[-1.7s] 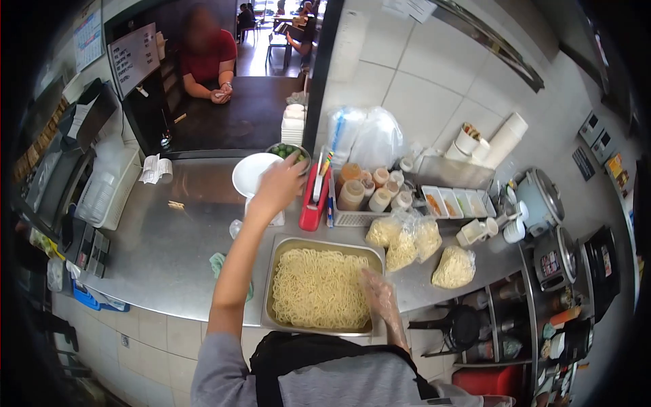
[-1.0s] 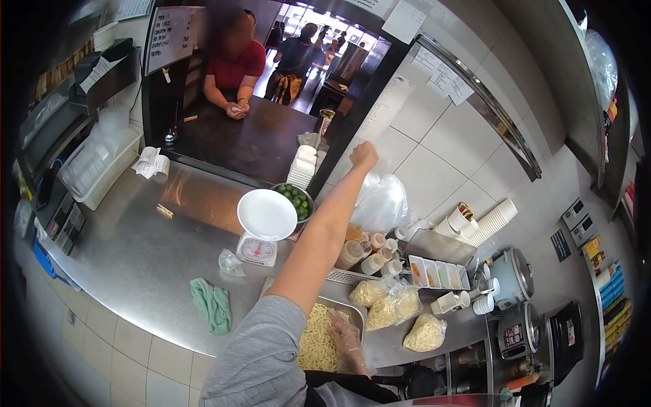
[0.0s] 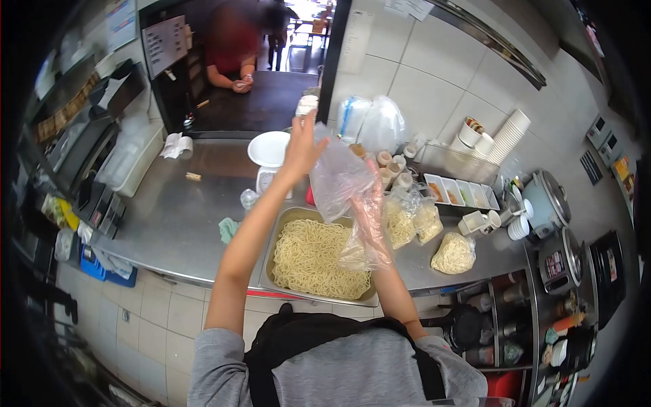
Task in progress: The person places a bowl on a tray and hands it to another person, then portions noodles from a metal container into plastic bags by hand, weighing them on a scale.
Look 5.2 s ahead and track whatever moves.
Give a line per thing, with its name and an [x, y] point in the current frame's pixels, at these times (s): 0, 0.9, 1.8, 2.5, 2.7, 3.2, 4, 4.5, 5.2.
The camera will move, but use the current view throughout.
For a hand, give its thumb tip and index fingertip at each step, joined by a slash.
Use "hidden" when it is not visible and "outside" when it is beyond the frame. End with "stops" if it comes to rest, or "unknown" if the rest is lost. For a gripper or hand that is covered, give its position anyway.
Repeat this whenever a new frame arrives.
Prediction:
clear plastic bag: [338, 178] [237, 247] [223, 255] [178, 226] [179, 225] [184, 227] [190, 228] stops
handful of yellow noodles: hidden hidden hidden hidden hidden hidden [333, 217] [329, 248] [369, 177]
left hand: [327, 133]/[315, 115] [226, 265]/[220, 235] [220, 275]/[207, 253] [183, 251]/[169, 241] [184, 251]/[170, 241] [188, 251]/[172, 239] stops
right hand: [345, 196]/[370, 162] [330, 254]/[327, 235] [326, 253]/[316, 242] [322, 261]/[329, 241] [336, 254]/[347, 238] [333, 251]/[328, 232] [352, 192]/[344, 179] [336, 255]/[328, 235] [395, 162]/[395, 125]

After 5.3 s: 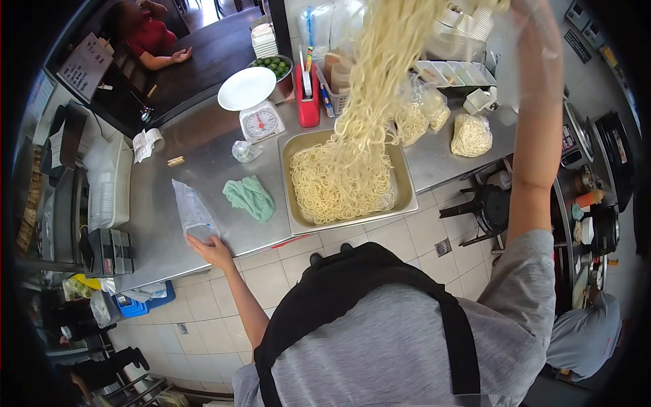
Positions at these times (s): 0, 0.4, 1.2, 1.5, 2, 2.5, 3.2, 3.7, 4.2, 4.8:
clear plastic bag: [194, 212] [194, 211] [194, 210] [195, 210] [196, 212] [195, 211] [195, 191] [267, 177] [314, 154] [364, 132]
handful of yellow noodles: [387, 61] [369, 70] [343, 162] [359, 123] [389, 63] [349, 150] [381, 113] [397, 21] [366, 22] outside
left hand: [209, 238]/[186, 233] [209, 236]/[186, 232] [208, 236]/[185, 231] [208, 236]/[186, 232] [207, 236]/[186, 231] [208, 237]/[186, 232] [204, 214]/[177, 186] [247, 210]/[243, 160] [297, 179]/[297, 133] [355, 150]/[358, 118]
right hand: [417, 18]/outside [402, 6]/outside [341, 177]/[332, 159] [373, 106]/[362, 78] outside [352, 163]/[341, 142] [402, 110]/[399, 95] [455, 5]/outside [430, 47]/[411, 32] outside

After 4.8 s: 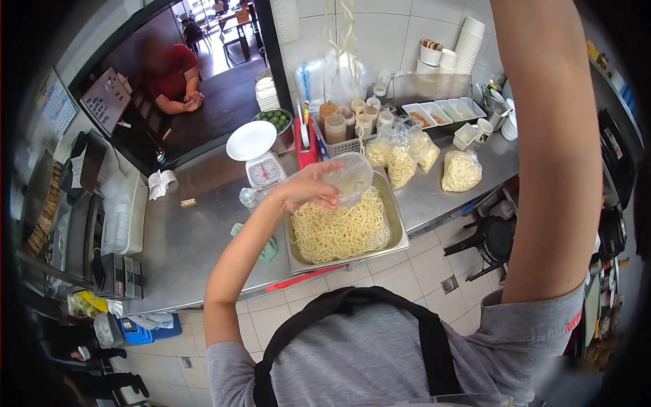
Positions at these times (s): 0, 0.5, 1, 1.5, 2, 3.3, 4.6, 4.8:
clear plastic bag: [347, 178] [333, 161] [321, 179] [327, 199] [301, 197] [299, 197] [296, 208] [300, 210]
handful of yellow noodles: [346, 51] [335, 59] [343, 182] [331, 198] [310, 196] [301, 203] [298, 228] [298, 221]
left hand: [337, 194]/[342, 166] [325, 157]/[329, 132] [329, 201]/[333, 160] [325, 204]/[326, 158] [305, 198]/[306, 154] [302, 199]/[292, 164] [300, 209]/[289, 170] [303, 210]/[294, 172]
right hand: [390, 24]/[372, 18] [348, 6]/[342, 12] [348, 179]/[341, 169] [335, 183]/[323, 170] [317, 211]/[316, 153] [317, 189]/[318, 178] [300, 192]/[298, 186] [311, 202]/[301, 182]

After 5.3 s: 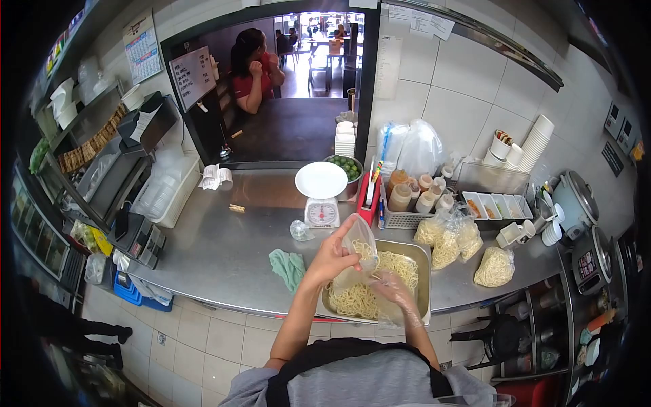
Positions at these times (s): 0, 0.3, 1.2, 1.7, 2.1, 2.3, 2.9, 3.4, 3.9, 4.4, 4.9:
clear plastic bag: [357, 252] [353, 257] [353, 259] [353, 259] [357, 256] [359, 259] [351, 264] [357, 260] [364, 258] stops
handful of yellow noodles: [356, 259] [352, 265] [350, 268] [349, 269] [355, 268] stops
left hand: [358, 257]/[354, 216] [354, 259]/[352, 221] [353, 259]/[352, 221] [342, 258]/[346, 232] [355, 261]/[355, 228] [358, 260]/[353, 228] [354, 263]/[356, 231] [355, 261]/[353, 228] [358, 262]/[363, 226] stops
right hand: [369, 287]/[371, 274] [408, 254]/[408, 243] [362, 261]/[359, 246] [383, 237]/[381, 230] [427, 130]/[415, 112] [424, 99]/[407, 79] [355, 242]/[355, 236] [371, 236]/[360, 218] [384, 267]/[378, 231] [382, 282]/[387, 215] [401, 243]/[394, 235]

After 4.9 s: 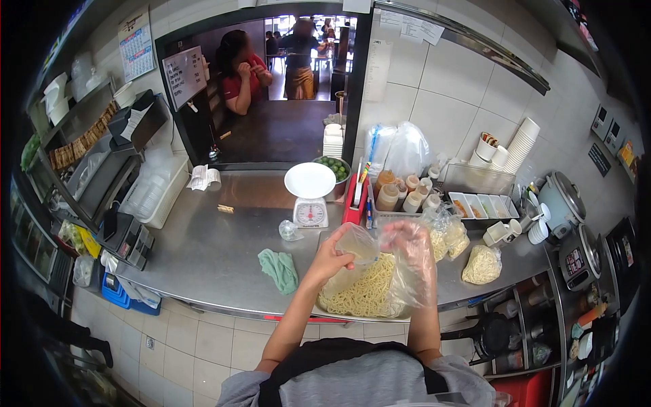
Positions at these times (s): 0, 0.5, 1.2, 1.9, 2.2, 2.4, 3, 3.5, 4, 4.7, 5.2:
clear plastic bag: [353, 254] [352, 252] [361, 250] [352, 254] [352, 256] [356, 254] [358, 259] [360, 262] [362, 264] [368, 266] [325, 164]
handful of yellow noodles: [347, 270] [347, 267] [355, 260] [347, 266] [345, 272] [352, 267] [355, 272] [357, 272] [359, 274] [364, 276] [318, 179]
left hand: [353, 257]/[350, 226] [349, 256]/[347, 224] [364, 247]/[359, 213] [355, 255]/[350, 221] [351, 255]/[349, 221] [352, 258]/[352, 221] [354, 265]/[361, 227] [354, 267]/[362, 229] [357, 268]/[365, 230] [360, 264]/[375, 231] [322, 139]/[336, 126]
right hand: [391, 239]/[384, 231] [379, 261]/[394, 229] [365, 274]/[393, 238] [389, 256]/[385, 246] [369, 284]/[371, 276] [365, 287]/[372, 279] [368, 288]/[375, 287] [368, 291]/[373, 285] [368, 285]/[373, 277] [368, 289]/[373, 279] [366, 290]/[373, 275]

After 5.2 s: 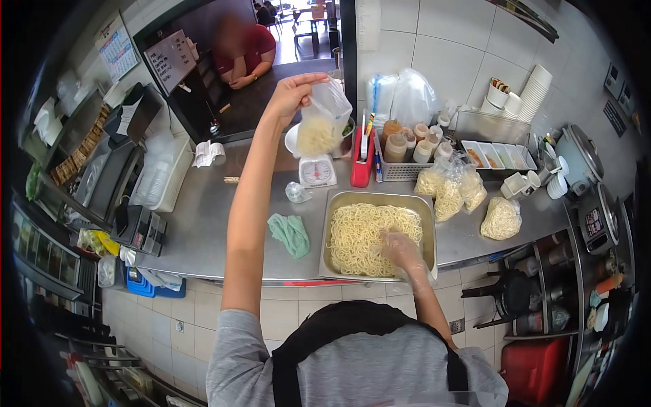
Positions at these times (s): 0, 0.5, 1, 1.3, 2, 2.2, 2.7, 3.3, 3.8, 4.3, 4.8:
clear plastic bag: [322, 119] [309, 136] [316, 138] [316, 138] [316, 138] [316, 138] [316, 138] [310, 137] [313, 137] [319, 109] [329, 185]
handful of yellow noodles: [317, 135] [297, 137] [301, 138] [301, 138] [301, 138] [301, 138] [301, 138] [301, 138] [301, 139] [316, 127] [328, 205]
left hand: [311, 92]/[325, 76] [338, 138]/[349, 127] [399, 270]/[390, 265] [389, 294]/[382, 294] [298, 247]/[295, 244] [298, 247]/[293, 246] [298, 247]/[294, 245] [359, 147]/[358, 125] [351, 146]/[341, 136] [310, 97]/[304, 78] [328, 173]/[331, 140]
right hand: [378, 248]/[386, 232] [376, 241]/[392, 210] [407, 202]/[426, 196] [383, 215]/[390, 197] [377, 242]/[367, 230] [375, 248]/[368, 230] [372, 247]/[367, 229] [388, 241]/[390, 208] [391, 253]/[396, 235] [402, 231]/[407, 230] [445, 116]/[440, 117]

